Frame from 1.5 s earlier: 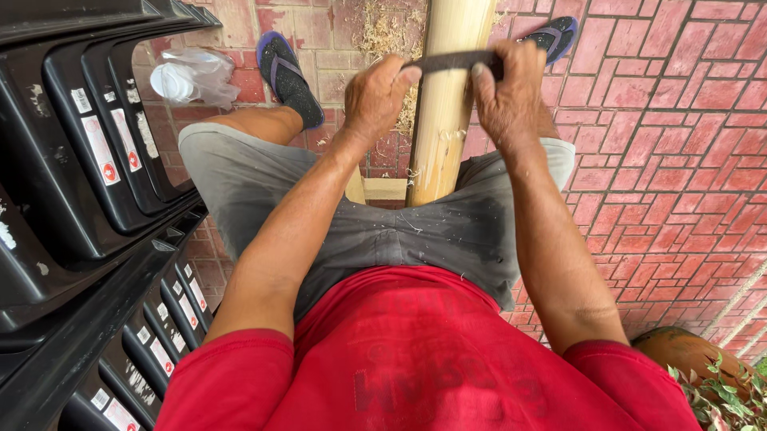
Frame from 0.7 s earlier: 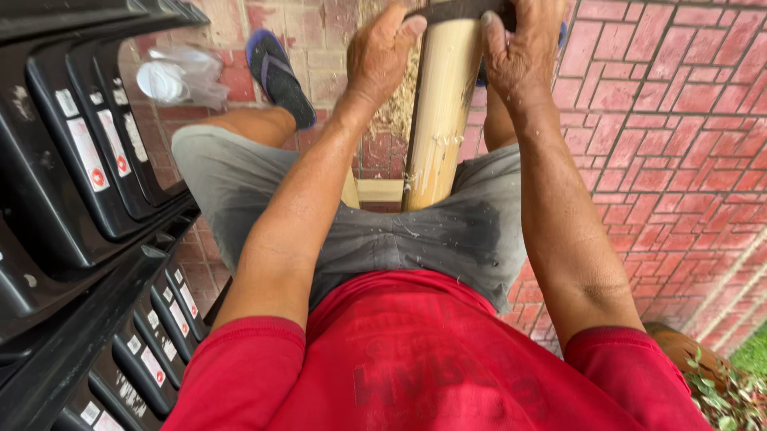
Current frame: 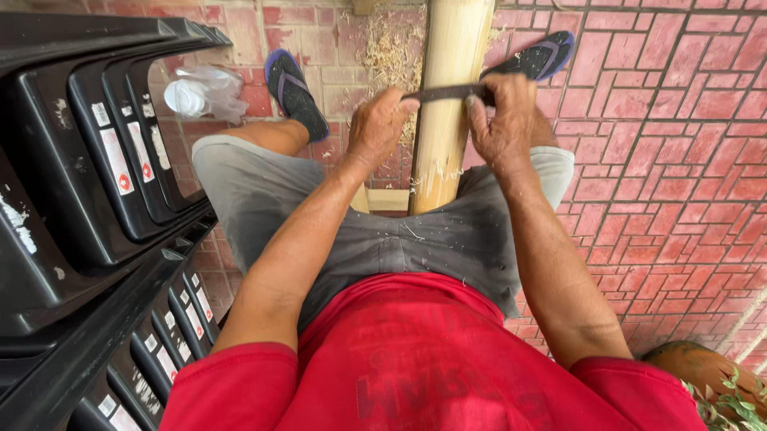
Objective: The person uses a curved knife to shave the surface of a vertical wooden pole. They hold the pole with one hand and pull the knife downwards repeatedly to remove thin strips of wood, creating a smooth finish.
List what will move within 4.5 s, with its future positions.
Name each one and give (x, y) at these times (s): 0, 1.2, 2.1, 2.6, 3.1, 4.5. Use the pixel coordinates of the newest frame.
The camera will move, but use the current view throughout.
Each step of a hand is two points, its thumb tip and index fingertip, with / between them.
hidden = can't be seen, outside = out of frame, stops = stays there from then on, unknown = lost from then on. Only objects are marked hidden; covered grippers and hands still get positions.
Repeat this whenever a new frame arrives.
curved dark metal knife: (452, 91) outside (455, 67) (452, 120) (438, 166) (449, 133)
left hand: (415, 96)/(400, 105) (428, 10)/(411, 18) (418, 90)/(398, 99) (418, 130)/(400, 137) (407, 171)/(390, 172) (424, 136)/(412, 144)
right hand: (475, 94)/(483, 82) outside (474, 78)/(491, 56) (471, 122)/(481, 105) (456, 176)/(467, 159) (465, 152)/(473, 130)

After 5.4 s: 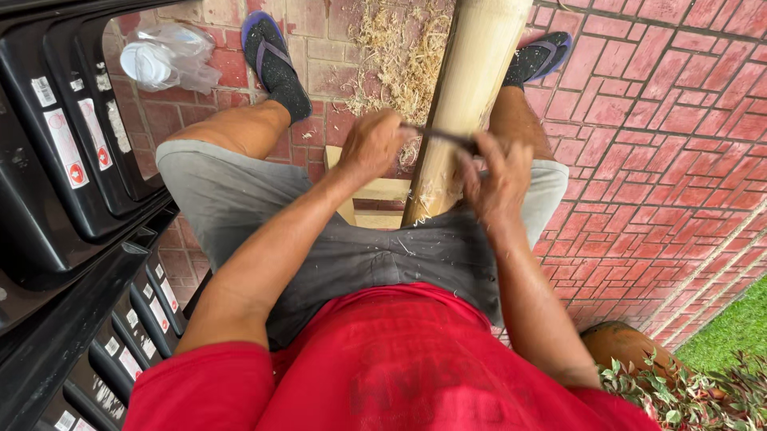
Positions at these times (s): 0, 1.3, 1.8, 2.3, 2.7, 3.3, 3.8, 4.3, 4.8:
curved dark metal knife: (445, 136) (334, 44) (343, 16) outside (339, 12) (341, 52) (347, 30) (369, 78) (386, 67)
pale bamboo pole: (470, 84) (470, 84) (471, 67) (482, 28) (475, 9) (461, 37) outside outside outside
left hand: (413, 129)/(398, 136) (313, 97)/(319, 121) (332, 87)/(338, 111) (329, 63)/(336, 89) (325, 72)/(331, 97) (339, 109)/(346, 126) (342, 95)/(346, 113) (353, 132)/(355, 143) (358, 134)/(360, 147)
right hand: (459, 149)/(475, 129) (410, 220)/(398, 206) (451, 59)/(521, 29) outside (469, 20)/outside (442, 24)/outside (404, 117)/(466, 74) (390, 125)/(446, 84) (423, 132)/(456, 100)

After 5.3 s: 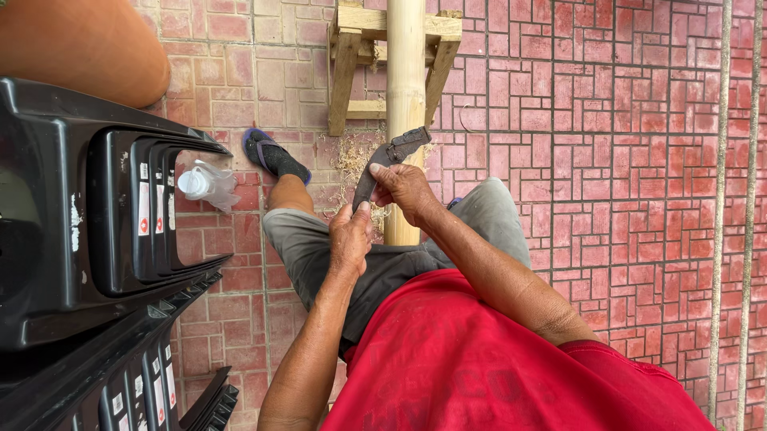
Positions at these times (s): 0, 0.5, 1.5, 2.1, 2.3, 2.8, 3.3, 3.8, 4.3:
curved dark metal knife: (378, 160) (321, 157) (397, 82) (396, 82) (396, 69) (399, 65) (401, 67) (399, 66) (399, 60)
left hand: (366, 203)/(368, 211) (313, 198)/(319, 211) (380, 76)/(360, 87) (380, 66)/(363, 79) (382, 69)/(362, 80) (386, 69)/(368, 78) stops
right hand: (374, 167)/(378, 186) (368, 203)/(368, 174) (412, 81)/(415, 78) (410, 69)/(413, 76) (409, 72)/(412, 78) (410, 79)/(412, 84) (412, 83)/(415, 85) (411, 83)/(414, 84) (412, 73)/(415, 77)

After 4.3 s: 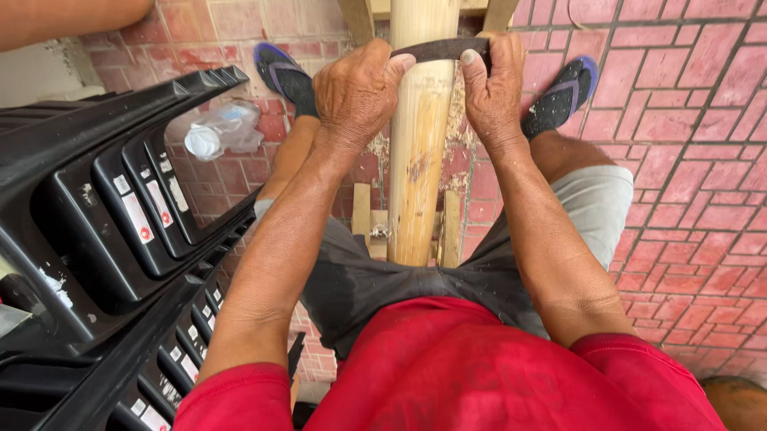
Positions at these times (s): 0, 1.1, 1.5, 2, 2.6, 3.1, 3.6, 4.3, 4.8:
curved dark metal knife: (440, 48) (425, 83) (426, 86) (433, 88) (423, 108) (435, 105) (442, 94) (456, 61) (451, 86)
left hand: (411, 80)/(383, 94) (384, 96)/(360, 112) (389, 115)/(368, 132) (396, 145)/(376, 158) (397, 106)/(376, 118) (405, 99)/(381, 113) (417, 85)/(395, 101) (436, 78)/(411, 86) (432, 83)/(409, 93)
right hand: (464, 68)/(474, 60) (451, 75)/(471, 56) (453, 100)/(471, 83) (459, 104)/(469, 97) (460, 84)/(468, 76) (469, 80)/(477, 75) (476, 69)/(481, 65) (486, 61)/(481, 57) (482, 72)/(477, 69)

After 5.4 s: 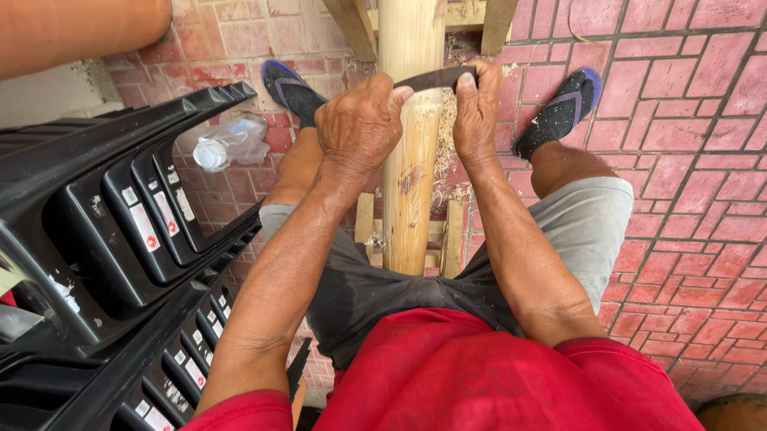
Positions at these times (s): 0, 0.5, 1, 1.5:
curved dark metal knife: (435, 78) (428, 91) (430, 141) (437, 77)
left hand: (407, 100)/(383, 110) (400, 106)/(373, 117) (404, 136)/(383, 148) (409, 94)/(387, 105)
right hand: (462, 90)/(462, 88) (459, 91)/(466, 87) (459, 122)/(465, 110) (471, 79)/(475, 69)

